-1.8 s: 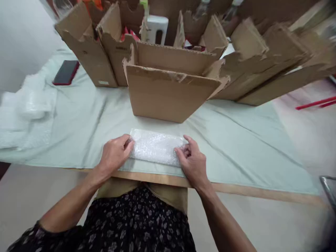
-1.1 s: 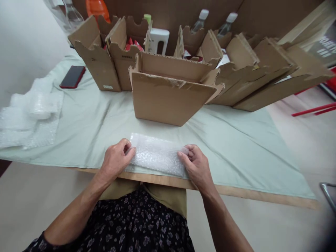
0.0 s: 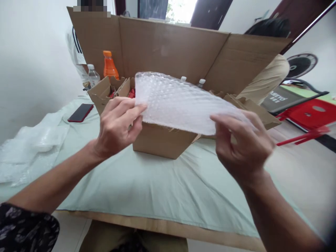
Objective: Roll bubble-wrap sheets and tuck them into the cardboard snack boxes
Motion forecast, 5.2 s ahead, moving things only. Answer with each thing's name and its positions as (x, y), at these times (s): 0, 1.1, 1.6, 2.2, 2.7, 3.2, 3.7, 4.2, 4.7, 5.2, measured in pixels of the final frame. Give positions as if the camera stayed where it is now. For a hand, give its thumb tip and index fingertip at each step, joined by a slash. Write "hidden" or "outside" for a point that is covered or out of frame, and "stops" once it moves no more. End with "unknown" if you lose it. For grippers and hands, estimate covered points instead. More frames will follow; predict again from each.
folded bubble-wrap pad: (181, 105) (169, 121) (164, 124) (167, 120) (166, 124) (148, 111) (150, 141) (140, 130) (153, 114) (158, 97)
open cardboard snack box: (164, 139) (164, 139) (164, 139) (164, 139) (164, 135) (147, 122) (152, 146) (144, 136) (154, 121) (158, 101)
left hand: (141, 121)/(145, 118) (147, 117)/(148, 119) (145, 123)/(146, 123) (145, 106)/(145, 109) (151, 135)/(143, 124) (127, 134)/(113, 119) (133, 177)/(117, 154) (145, 179)/(129, 154) (159, 161)/(154, 139) (163, 153)/(165, 143)
right hand: (216, 128)/(202, 122) (182, 119)/(179, 119) (187, 130)/(181, 130) (207, 122)/(202, 122) (181, 144)/(183, 138) (170, 138)/(173, 126) (170, 152)/(171, 138) (162, 131)/(169, 113) (168, 134)/(165, 133) (167, 135)/(165, 133)

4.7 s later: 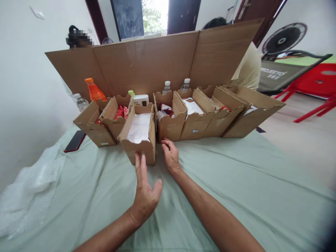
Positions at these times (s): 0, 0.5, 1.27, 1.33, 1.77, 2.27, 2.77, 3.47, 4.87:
folded bubble-wrap pad: (140, 128) (143, 108) stops
open cardboard snack box: (139, 137) (140, 110) stops
cardboard box with red snack packets: (117, 118) (117, 118) (117, 118) (117, 120) (110, 139) (152, 178) (153, 157) (163, 137) (156, 143)
clear bubble-wrap sheet: (42, 178) (42, 178) (42, 178) (42, 178) (42, 178) (42, 178) (42, 178) (42, 178) (17, 178)
left hand: (156, 178)/(144, 155) (163, 165)/(162, 153) (146, 191)/(146, 178) (138, 182)/(138, 173) (106, 160)/(105, 154) (114, 165)/(116, 165) (129, 177)/(131, 161) (138, 160)/(138, 149) outside
right hand: (163, 144)/(160, 143) (162, 145)/(161, 142) (124, 128)/(124, 118) (122, 124)/(121, 116) (126, 146)/(125, 150) (192, 189)/(189, 169) (172, 172)/(175, 163) (174, 159)/(180, 159) (175, 160)/(180, 160)

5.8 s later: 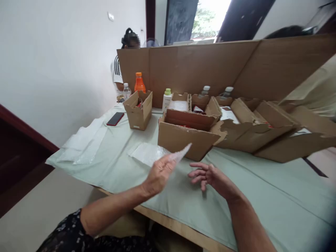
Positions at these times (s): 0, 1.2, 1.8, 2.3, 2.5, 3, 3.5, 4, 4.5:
clear bubble-wrap sheet: (156, 155) (175, 176) (181, 176) (171, 188) (168, 186) stops
left hand: (175, 158)/(181, 154) (163, 158)/(167, 159) (162, 163)/(161, 162) (138, 194)/(137, 184) (135, 174)/(133, 171) (167, 186)/(174, 177) (139, 168)/(139, 156) (169, 186)/(167, 167) (144, 173)/(142, 159)
right hand: (208, 163)/(192, 165) (201, 170)/(199, 172) (209, 167)/(208, 169) (201, 187)/(188, 185) (193, 185)/(185, 182) (188, 179)/(181, 172) (193, 180)/(198, 188) (172, 174)/(172, 164) (201, 188)/(205, 174)

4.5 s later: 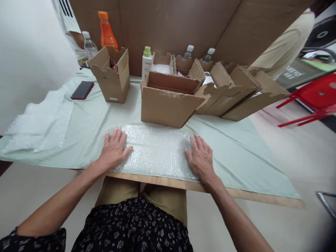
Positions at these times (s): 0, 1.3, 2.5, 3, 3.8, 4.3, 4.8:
clear bubble-wrap sheet: (155, 150) (157, 151) (157, 153) (158, 159) (147, 152) (137, 144) (135, 139)
left hand: (132, 145)/(127, 132) (126, 162)/(131, 149) (123, 143)/(117, 140) (122, 145)/(119, 144) (118, 122)/(121, 115) (127, 113)/(130, 107) (133, 170)/(136, 147)
right hand: (184, 148)/(187, 137) (194, 162)/(188, 162) (191, 153)/(194, 149) (190, 159)/(191, 156) (172, 166)/(164, 155) (149, 165)/(143, 162) (150, 156)/(146, 155)

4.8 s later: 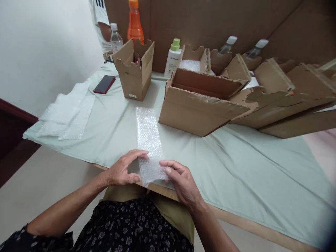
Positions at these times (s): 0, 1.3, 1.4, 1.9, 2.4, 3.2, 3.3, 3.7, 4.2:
clear bubble-wrap sheet: (150, 143) (149, 136) (149, 136) (148, 136) (148, 139) (148, 140) (148, 140) (147, 142) (146, 139)
left hand: (144, 179)/(150, 154) (138, 151)/(140, 142) (138, 152)/(140, 142) (139, 153)/(139, 142) (139, 161)/(142, 159) (141, 152)/(142, 153) (141, 153)/(142, 151) (139, 161)/(142, 157) (139, 150)/(140, 144)
right hand: (164, 167)/(159, 164) (158, 152)/(156, 145) (158, 152)/(157, 144) (156, 160)/(150, 155) (156, 158)/(152, 156) (156, 163)/(150, 156) (156, 161)/(150, 156) (155, 159)/(150, 156) (156, 158)/(151, 147)

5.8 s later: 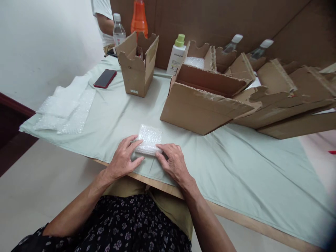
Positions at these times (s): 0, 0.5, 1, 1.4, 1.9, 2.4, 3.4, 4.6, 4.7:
clear bubble-wrap sheet: (149, 141) (149, 141) (150, 142) (150, 139) (149, 144) (150, 149) (162, 159) (252, 86) (262, 78)
left hand: (141, 154)/(143, 141) (142, 148)/(145, 138) (144, 143)/(143, 137) (139, 145)/(132, 132) (147, 146)/(143, 135) (152, 147)/(148, 141) (165, 155)/(165, 148) (188, 102)/(208, 88) (187, 102)/(203, 96)
right hand: (157, 152)/(154, 146) (158, 151)/(154, 145) (158, 151)/(157, 140) (159, 149)/(157, 142) (157, 154)/(155, 150) (153, 158)/(155, 147) (162, 162)/(161, 157) unknown

